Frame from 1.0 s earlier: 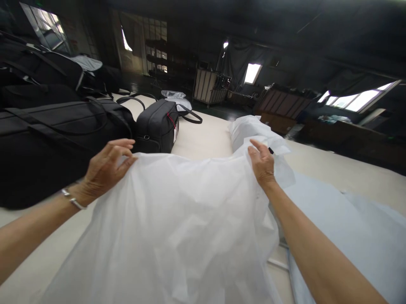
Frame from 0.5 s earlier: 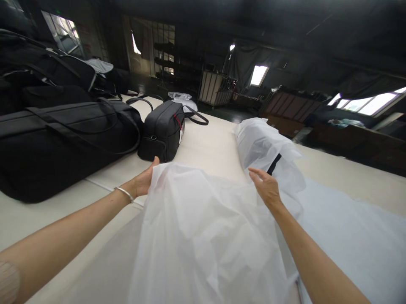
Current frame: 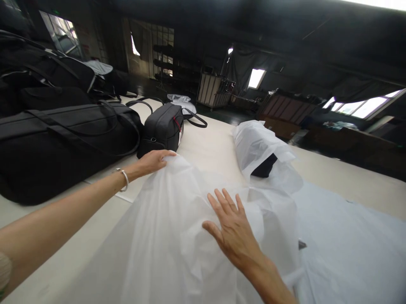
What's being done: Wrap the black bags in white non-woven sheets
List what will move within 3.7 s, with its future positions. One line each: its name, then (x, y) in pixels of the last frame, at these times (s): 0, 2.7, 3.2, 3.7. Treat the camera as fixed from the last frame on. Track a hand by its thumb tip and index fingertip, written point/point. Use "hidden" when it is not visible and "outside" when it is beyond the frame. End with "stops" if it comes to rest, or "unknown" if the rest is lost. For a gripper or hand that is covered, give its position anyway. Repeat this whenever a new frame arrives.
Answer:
white non-woven sheet: (187, 241) (171, 263) (171, 254) (191, 245)
right hand: (204, 221)/(206, 197) outside outside outside

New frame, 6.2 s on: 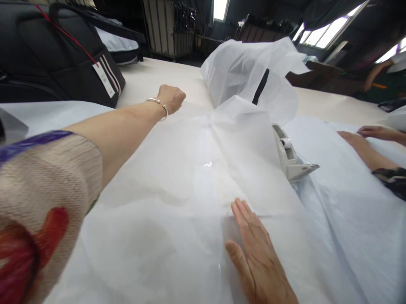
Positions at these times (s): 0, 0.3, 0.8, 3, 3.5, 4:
white non-woven sheet: (181, 211) (165, 216) outside stops
left hand: (185, 107)/(182, 104) (204, 143)/(204, 130) (211, 224)/(222, 186) unknown
right hand: (224, 240)/(233, 206) (218, 236)/(227, 204) outside/(336, 261) unknown

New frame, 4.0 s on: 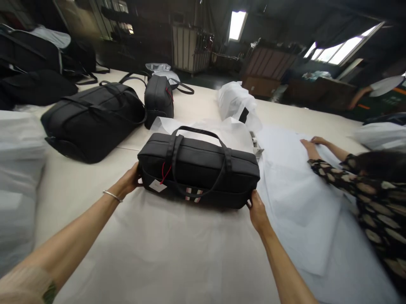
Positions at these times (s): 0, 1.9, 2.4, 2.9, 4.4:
white non-woven sheet: (178, 232) (178, 232) (178, 232) (178, 232) (193, 159)
black duffel bag: (198, 171) (197, 189) stops

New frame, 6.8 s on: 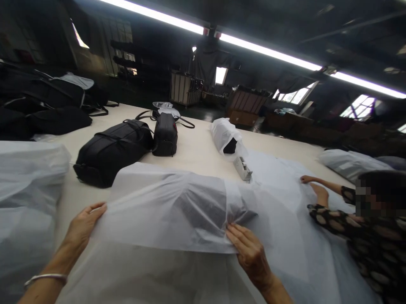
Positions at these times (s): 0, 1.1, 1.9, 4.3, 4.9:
white non-woven sheet: (174, 220) (190, 230) (192, 234) (172, 206) (171, 197)
black duffel bag: (187, 211) (187, 211) (184, 199) hidden hidden
right hand: (243, 240)/(225, 232) (262, 238)/(262, 234) outside (234, 191)/(232, 189) (235, 188)/(231, 187)

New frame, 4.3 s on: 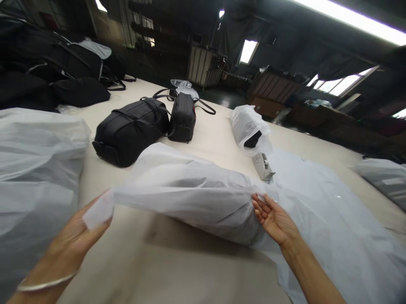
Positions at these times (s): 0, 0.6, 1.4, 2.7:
white non-woven sheet: (187, 198) (189, 191) (253, 210) (225, 205)
right hand: (261, 197)/(259, 195) (262, 194)/(257, 192) (272, 219)/(276, 206) (307, 210)/(299, 201)

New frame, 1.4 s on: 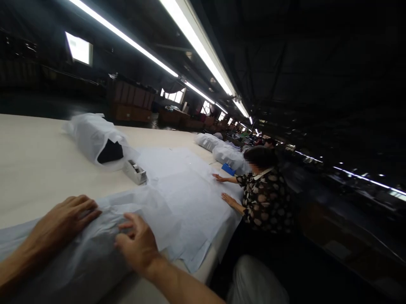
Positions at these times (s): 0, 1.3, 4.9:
white non-woven sheet: (89, 249) outside (46, 260)
right hand: (115, 235)/(122, 216) (158, 192)/(158, 187) (146, 161)/(151, 165)

